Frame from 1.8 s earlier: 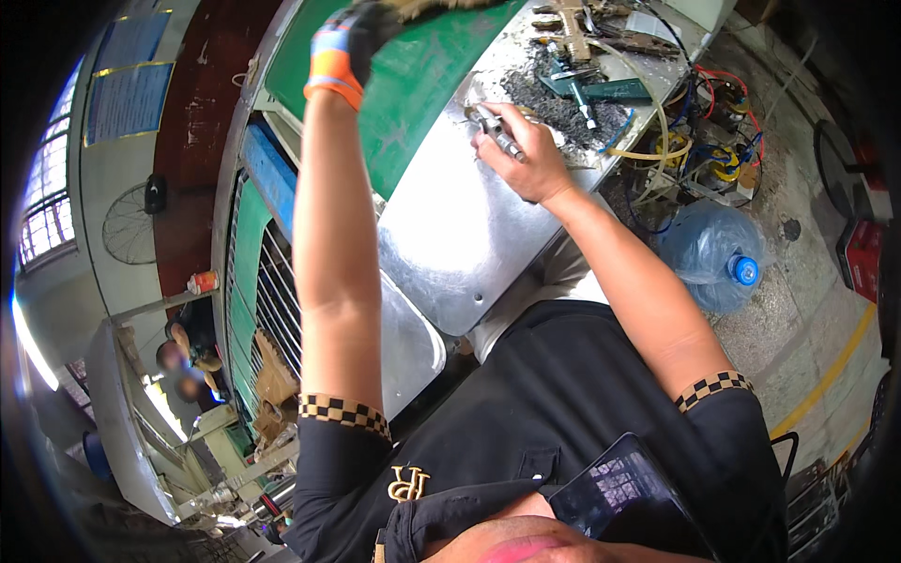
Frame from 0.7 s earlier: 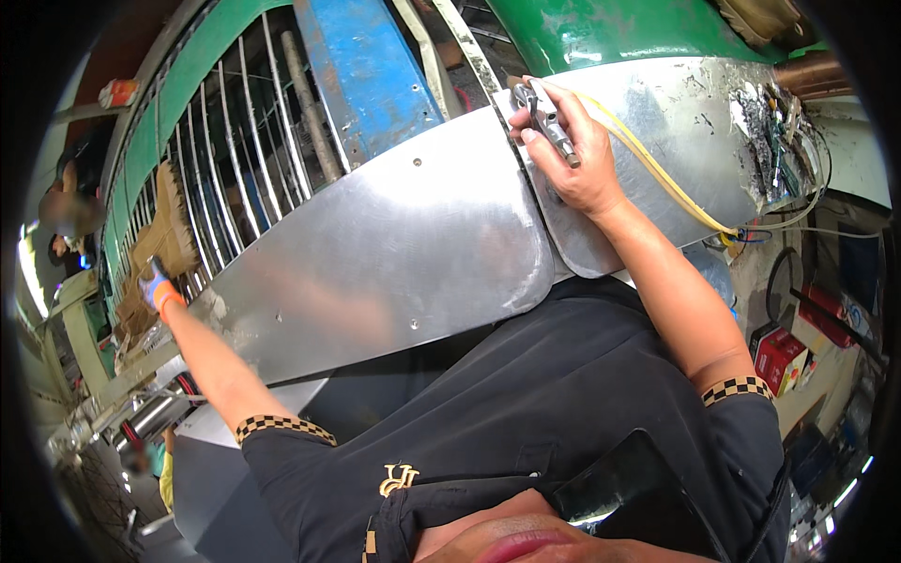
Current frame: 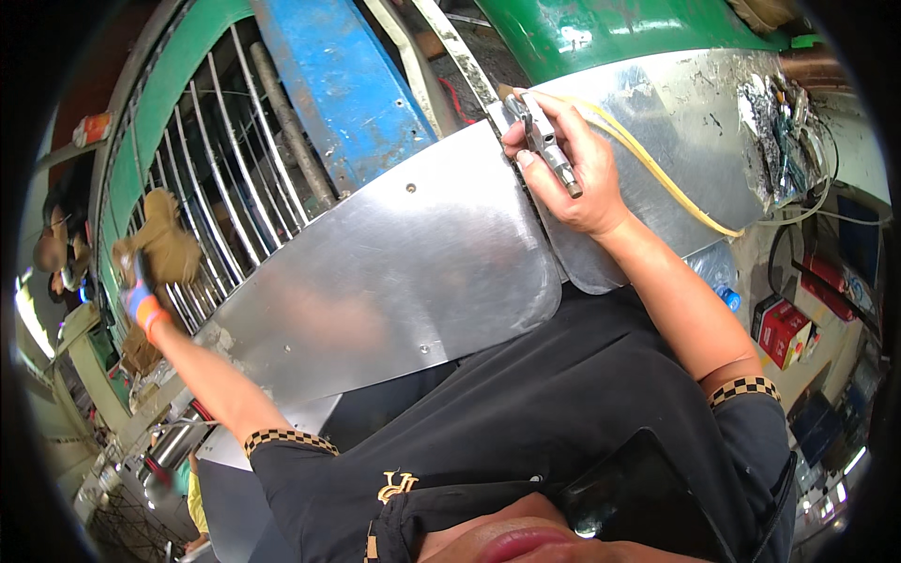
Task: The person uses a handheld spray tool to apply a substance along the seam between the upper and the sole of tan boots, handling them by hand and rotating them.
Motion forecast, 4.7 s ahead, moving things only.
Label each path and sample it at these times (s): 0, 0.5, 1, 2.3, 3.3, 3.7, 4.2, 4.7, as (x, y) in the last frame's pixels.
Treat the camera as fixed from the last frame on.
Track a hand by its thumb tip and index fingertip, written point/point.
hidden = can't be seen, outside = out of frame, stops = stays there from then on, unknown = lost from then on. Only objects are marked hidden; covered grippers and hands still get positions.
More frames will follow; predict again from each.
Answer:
metal spray tool with yellow hose: (543, 139) (534, 122) (621, 164) (820, 287) (665, 259) (656, 256) (632, 234) (604, 249)
tan boot: (162, 246) (207, 270) (423, 332) (581, 249) (488, 216) (407, 206) (368, 184) (386, 236)
left hand: (144, 261)/(131, 280) (193, 340)/(190, 356) (434, 324)/(373, 267) (613, 76)/outside (245, 55)/outside (213, 134)/(286, 54) (268, 241)/(274, 197) (377, 355)/(388, 324)
right hand: (525, 157)/(524, 97) (519, 139)/(519, 86) (603, 176)/(601, 132) (802, 309)/(864, 238) (655, 277)/(638, 221) (651, 268)/(640, 222) (621, 248)/(618, 202) (595, 256)/(588, 208)

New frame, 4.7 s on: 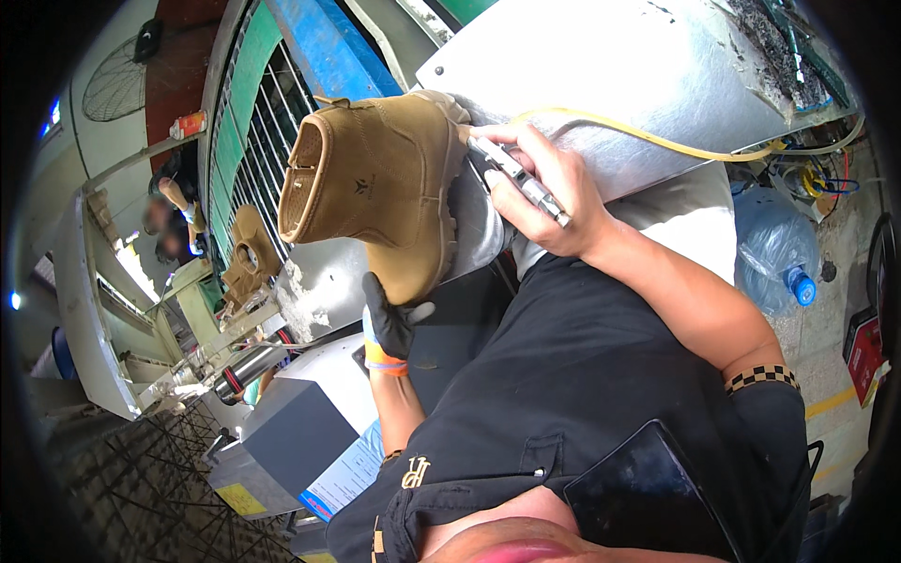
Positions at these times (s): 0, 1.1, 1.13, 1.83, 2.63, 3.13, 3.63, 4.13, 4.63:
metal spray tool with yellow hose: (515, 173) (606, 223) (613, 225) (662, 216) (639, 186) (592, 220) (690, 34) (695, 33) (530, 73)
tan boot: (387, 186) (421, 156) (421, 159) (445, 175) (450, 187) (439, 188) outside hidden hidden
left hand: (367, 276)/(397, 258) (455, 225)/(558, 231) (457, 224)/(564, 228) (495, 151)/(641, 167) (337, 347)/(306, 248) (331, 249)/(329, 211) unknown
right hand: (501, 180)/(485, 134) (589, 232)/(567, 185) (593, 232)/(572, 187) (636, 218)/(625, 168) (621, 191)/(609, 145) (584, 220)/(581, 161) (672, 23)/outside (678, 27)/outside (531, 97)/(515, 50)

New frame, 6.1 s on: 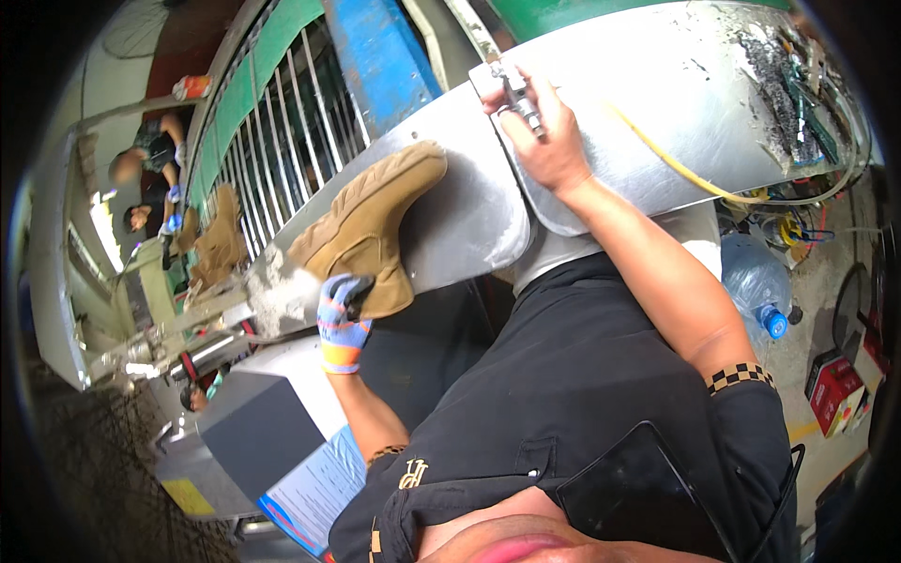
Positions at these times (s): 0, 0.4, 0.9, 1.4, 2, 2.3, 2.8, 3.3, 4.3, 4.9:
metal spray tool with yellow hose: (518, 99) (619, 122) (753, 137) (638, 60) (613, 112) (607, 165) (617, 186) (589, 172) (549, 201) (602, 213)
tan boot: (363, 225) (399, 249) (419, 196) (449, 139) (434, 112) (427, 118) (428, 126) (405, 144) (433, 161) (471, 149)
left hand: (368, 304)/(360, 277) (435, 184)/(402, 118) (225, 214)/(198, 132) (305, 23)/outside (265, 11)/outside (279, 8)/outside (269, 43)/(353, 1) (299, 152)/(330, 121) (406, 266)/(455, 257) (464, 231)/(531, 235)
right hand: (507, 116)/(501, 71) (610, 144)/(603, 97) (735, 133)/(736, 96) (565, 64)/outside (592, 133)/(572, 58) (588, 180)/(575, 114) (604, 204)/(588, 150) (571, 181)/(570, 140) (538, 203)/(530, 154) (586, 224)/(568, 188)

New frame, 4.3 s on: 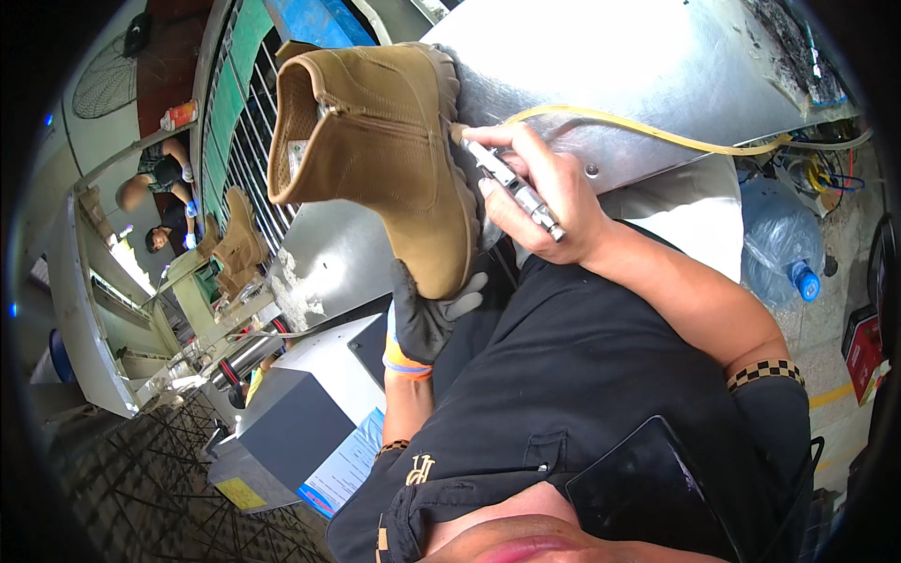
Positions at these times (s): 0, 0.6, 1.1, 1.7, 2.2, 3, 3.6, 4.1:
metal spray tool with yellow hose: (510, 182) (572, 187) (662, 188) (616, 241) (697, 315) (765, 179) (682, 6) (705, 9)
tan boot: (387, 158) (398, 148) (419, 157) (427, 163) (441, 243) (411, 226) hidden hidden
left hand: (390, 262)/(443, 242) (430, 225)/(513, 212) (478, 178)/(595, 190) (488, 122)/(601, 141) (253, 333)/(241, 265) (319, 261)/(312, 230) unknown
right hand: (497, 186)/(479, 132) (552, 205)/(528, 164) (632, 203)/(615, 169) (596, 251)/(602, 181) (627, 432)/(621, 289) (668, 134)/outside (664, 9)/outside (682, 6)/outside

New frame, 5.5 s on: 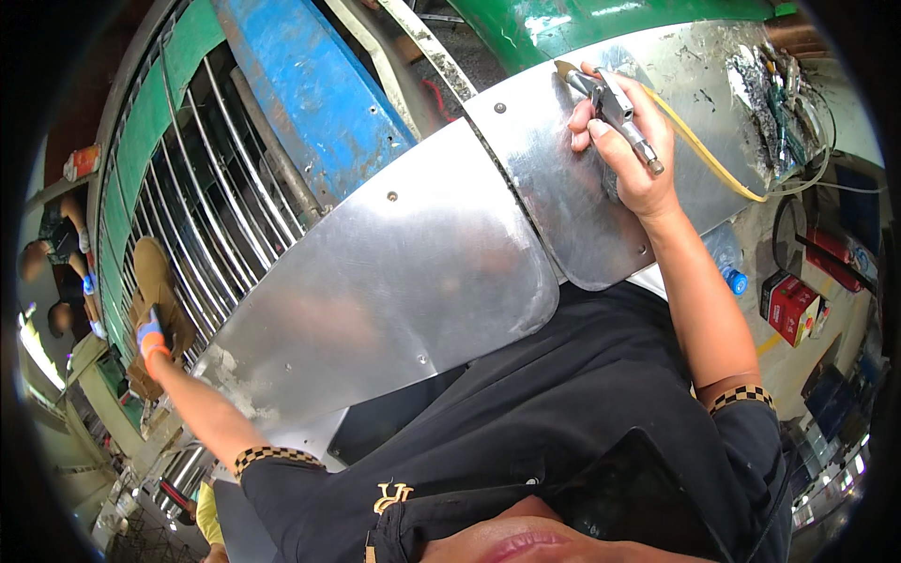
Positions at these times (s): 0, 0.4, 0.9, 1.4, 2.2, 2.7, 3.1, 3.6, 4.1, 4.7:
metal spray tool with yellow hose: (612, 113) (579, 109) (544, 82) (773, 157) (762, 174) (745, 225) (831, 311) (719, 216) (674, 240) (645, 234)
tan boot: (159, 293) (166, 281) (291, 324) (287, 334) (316, 310) (455, 263) (534, 224) (442, 171) (407, 181) (367, 198)
left hand: (156, 305)/(150, 326) (179, 318)/(175, 329) (380, 417)/(349, 417) (222, 374)/(235, 375) (306, 206)/(259, 191) (456, 528)/(113, 400) unknown
right hand: (593, 124)/(585, 87) (567, 124)/(564, 87) (534, 125)/(529, 99) (764, 155)/(771, 127) (756, 167)/(764, 139) (733, 242)/(733, 179) (810, 327)/(867, 298) (707, 247)/(688, 163) (671, 266)/(642, 204) (636, 250)/(626, 200)

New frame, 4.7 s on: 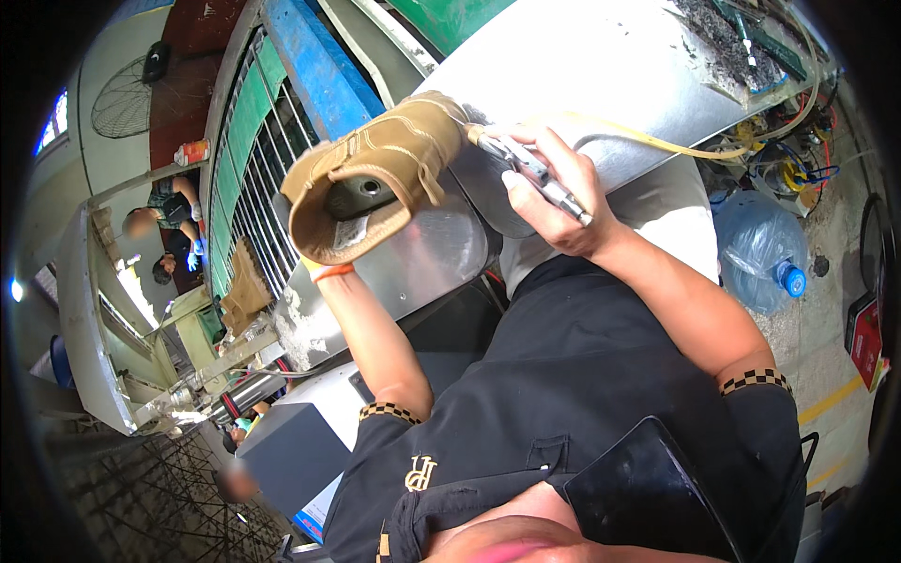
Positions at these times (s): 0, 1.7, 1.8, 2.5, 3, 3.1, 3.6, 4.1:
metal spray tool with yellow hose: (531, 170) (612, 220) (621, 211) (627, 227) (606, 210) (598, 184) (610, 153) hidden
tan boot: (377, 176) (425, 173) (428, 175) (434, 183) (427, 189) (427, 189) (382, 200) outside
left hand: (285, 196)/(311, 158) (466, 232)/(556, 232) (472, 226)/(564, 229) (478, 158)/(607, 165) (548, 243)/(552, 177) (417, 309)/(399, 224) (317, 207)/(317, 182) outside
right hand: (517, 185)/(499, 141) (594, 231)/(574, 183) (602, 222)/(582, 175) (611, 229)/(599, 172) (590, 216)/(581, 160) (583, 195)/(572, 141) (558, 257)/(523, 137) unknown

